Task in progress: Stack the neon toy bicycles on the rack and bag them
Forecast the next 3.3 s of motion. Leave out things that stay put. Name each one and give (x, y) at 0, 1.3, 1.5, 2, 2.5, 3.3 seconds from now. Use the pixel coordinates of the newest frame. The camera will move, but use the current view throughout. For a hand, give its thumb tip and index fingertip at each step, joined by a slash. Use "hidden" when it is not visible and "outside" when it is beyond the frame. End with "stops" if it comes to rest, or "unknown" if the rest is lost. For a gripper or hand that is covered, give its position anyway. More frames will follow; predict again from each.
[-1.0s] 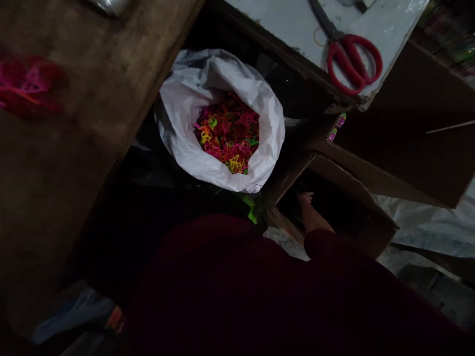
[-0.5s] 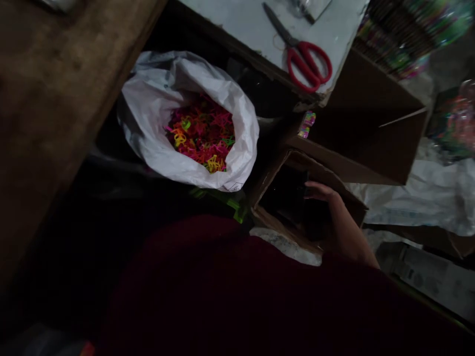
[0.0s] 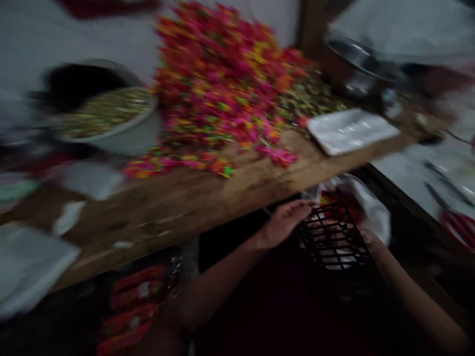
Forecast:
black plastic grid rack: (336, 240) (180, 205) (184, 205) (193, 205) (201, 209) (199, 217)
neon toy bicycle, yellow, pink and red: hidden hidden hidden (217, 191) (211, 185) (171, 199)
left hand: (306, 204)/(304, 207) (153, 186)/(156, 184) (188, 210)/(183, 199) (194, 207)/(190, 202) (184, 211)/(178, 204) (188, 214)/(174, 210)
right hand: (327, 223)/(317, 224) (175, 145)/(179, 148) (187, 145)/(192, 144) (225, 192)/(220, 187) (209, 190)/(217, 189) (166, 207)/(170, 210)

